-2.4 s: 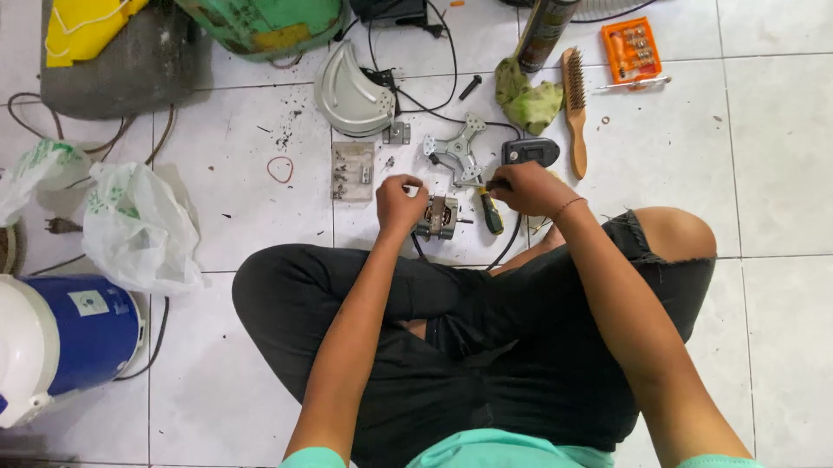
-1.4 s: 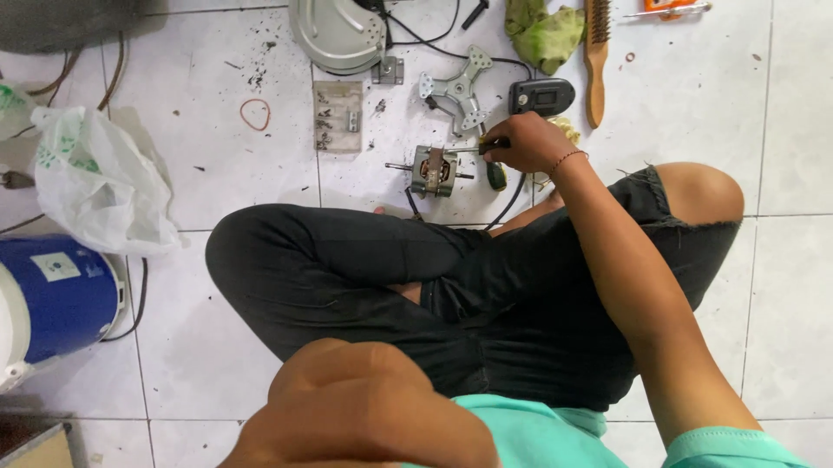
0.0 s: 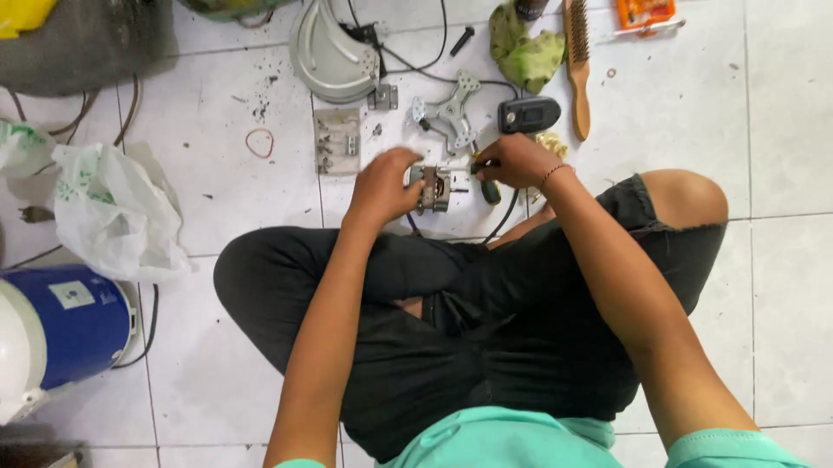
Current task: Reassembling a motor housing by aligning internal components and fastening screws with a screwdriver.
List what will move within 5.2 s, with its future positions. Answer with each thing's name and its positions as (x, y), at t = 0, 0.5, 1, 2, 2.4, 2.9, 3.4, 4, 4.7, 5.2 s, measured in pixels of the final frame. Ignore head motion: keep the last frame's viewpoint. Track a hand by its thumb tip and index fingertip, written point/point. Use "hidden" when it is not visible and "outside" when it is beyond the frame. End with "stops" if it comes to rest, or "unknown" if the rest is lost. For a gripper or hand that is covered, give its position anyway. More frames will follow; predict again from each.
black-handled screwdriver: (480, 165) (475, 168) (472, 166) (473, 163) (476, 167) (497, 159) (495, 163) (493, 167) (469, 174) (460, 170)
left hand: (415, 182)/(417, 159) (417, 170)/(420, 165) (422, 187)/(417, 166) (428, 195)/(419, 171) (427, 192)/(419, 169) (388, 167)/(377, 157) (413, 179)/(416, 176) (414, 177)/(416, 176) (414, 174)/(418, 171) (408, 173)/(412, 170)
right hand: (478, 176)/(472, 168) (475, 175)/(472, 171) (473, 178)/(469, 164) (470, 173)/(466, 157) (474, 177)/(472, 163) (498, 169)/(509, 165) (446, 179)/(439, 173) (498, 178)/(508, 169) (464, 175)/(459, 170) (458, 176)/(455, 162)

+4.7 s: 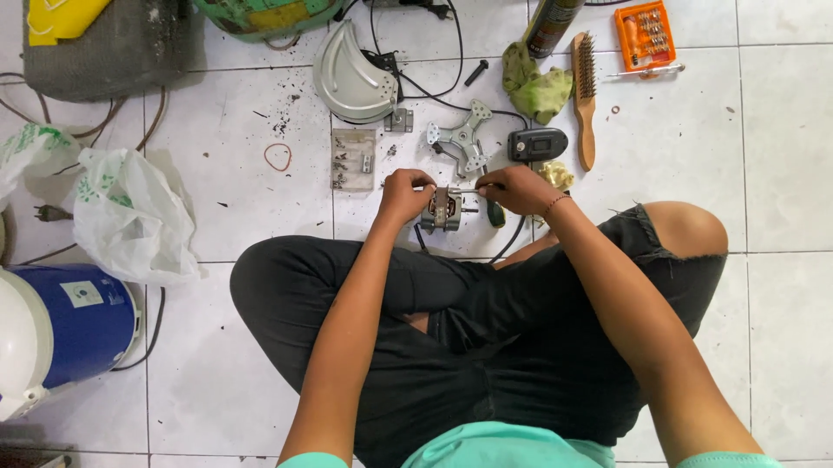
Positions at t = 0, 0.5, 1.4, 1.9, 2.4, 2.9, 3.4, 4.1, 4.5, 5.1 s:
silver electric fan motor: (442, 209) (437, 205) (438, 205) (434, 207) (437, 209) (444, 205) (416, 160) (372, 171) (387, 172) (369, 165)
black-handled screwdriver: (484, 190) (477, 186) (478, 186) (517, 206) (513, 204) (509, 203) stops
left hand: (429, 188)/(433, 185) (423, 186)/(426, 185) (424, 189)/(428, 188) (406, 181)/(408, 174) (403, 211)/(405, 206) (433, 236)/(427, 183) (406, 183)/(412, 167) (321, 186)/(364, 148) (344, 182)/(374, 149) (322, 168)/(357, 149)
right hand: (479, 191)/(473, 186) (472, 191)/(470, 179) (469, 193)/(468, 181) (497, 192)/(503, 181) (466, 221)/(463, 180) (454, 234)/(452, 184) (475, 150)/(474, 154) (438, 211)/(427, 220) (416, 224)/(427, 151) (401, 228)/(408, 183)

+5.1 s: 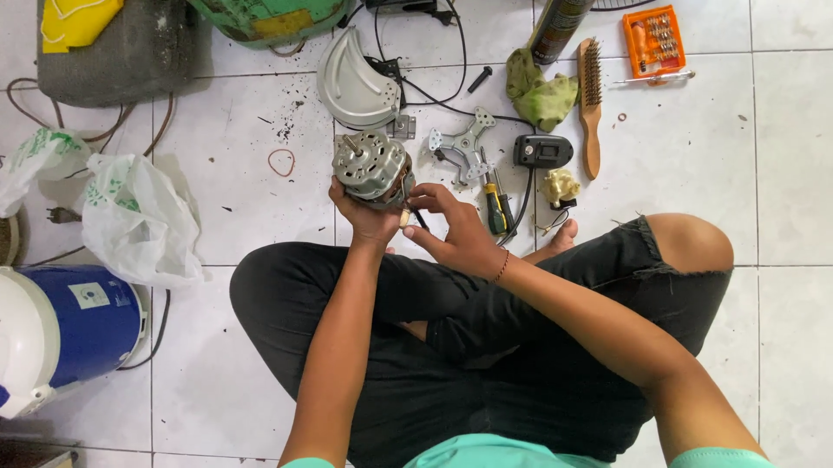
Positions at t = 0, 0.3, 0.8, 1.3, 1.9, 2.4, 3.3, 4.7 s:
silver electric fan motor: (374, 170) (379, 171) (388, 161) (394, 160) (419, 162) (416, 169) (404, 164) (437, 191)
left hand: (327, 173)/(361, 154) (327, 167)/(385, 150) (348, 170)/(384, 148) (385, 181)/(389, 148) (428, 186)/(403, 158) (429, 194)/(420, 179) (393, 169)/(387, 171) (426, 195)/(414, 194)
right hand: (403, 233)/(410, 189) (438, 187)/(427, 178) (429, 194)/(427, 185) (423, 201)/(424, 189) (447, 189)/(447, 184) (426, 209)/(418, 195) (415, 117)/(409, 111) (455, 174)/(457, 166)

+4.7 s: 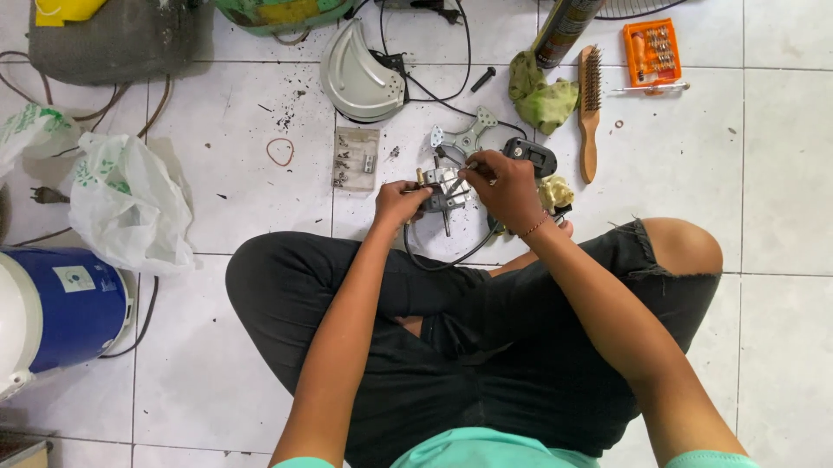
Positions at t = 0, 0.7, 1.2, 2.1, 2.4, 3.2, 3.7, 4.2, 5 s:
silver electric fan motor: (442, 187) (447, 190) (449, 192) (452, 197) (453, 194) (453, 197) stops
left hand: (430, 191)/(417, 190) (412, 232)/(403, 212) (421, 221)/(406, 184) (444, 221)/(440, 168) (443, 219)/(446, 175) (442, 217)/(447, 176) (442, 218)/(447, 176) (441, 218)/(443, 176) (381, 152)/(384, 144)
right hand: (465, 170)/(468, 162) (452, 182)/(452, 168) (464, 203)/(457, 159) (462, 204)/(457, 179) (468, 208)/(462, 169) (474, 204)/(469, 175) (474, 204)/(469, 176) (471, 210)/(468, 173) (483, 177)/(486, 148)

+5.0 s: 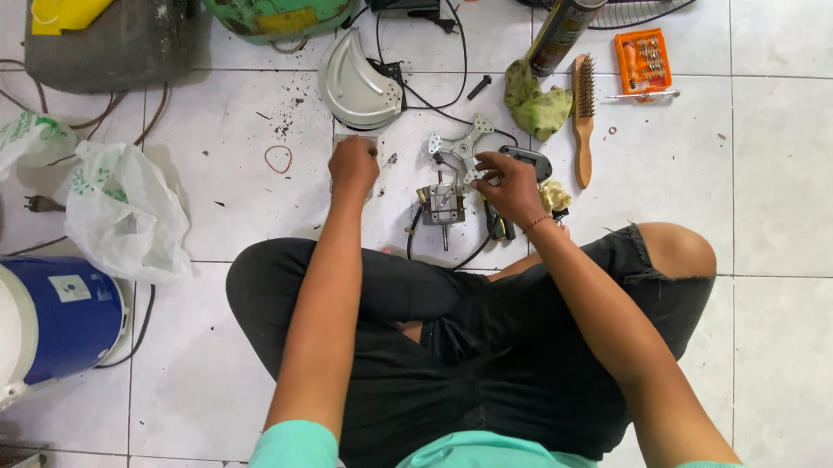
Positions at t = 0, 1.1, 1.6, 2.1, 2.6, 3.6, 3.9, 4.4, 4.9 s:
small metal screw: hidden (455, 167) (447, 174) (444, 188) stops
left hand: (372, 158)/(375, 150) (449, 169)/(448, 165) (444, 178)/(443, 171) (431, 223)/(430, 185) (440, 219)/(439, 188) (439, 219)/(438, 189) stops
right hand: (473, 183)/(476, 154) (456, 174)/(452, 159) (452, 180)/(451, 171) (454, 185)/(446, 180) (461, 189)/(448, 188) (456, 188)/(452, 187) (451, 190)/(451, 186) (448, 187)/(450, 185) (448, 188)/(453, 191)

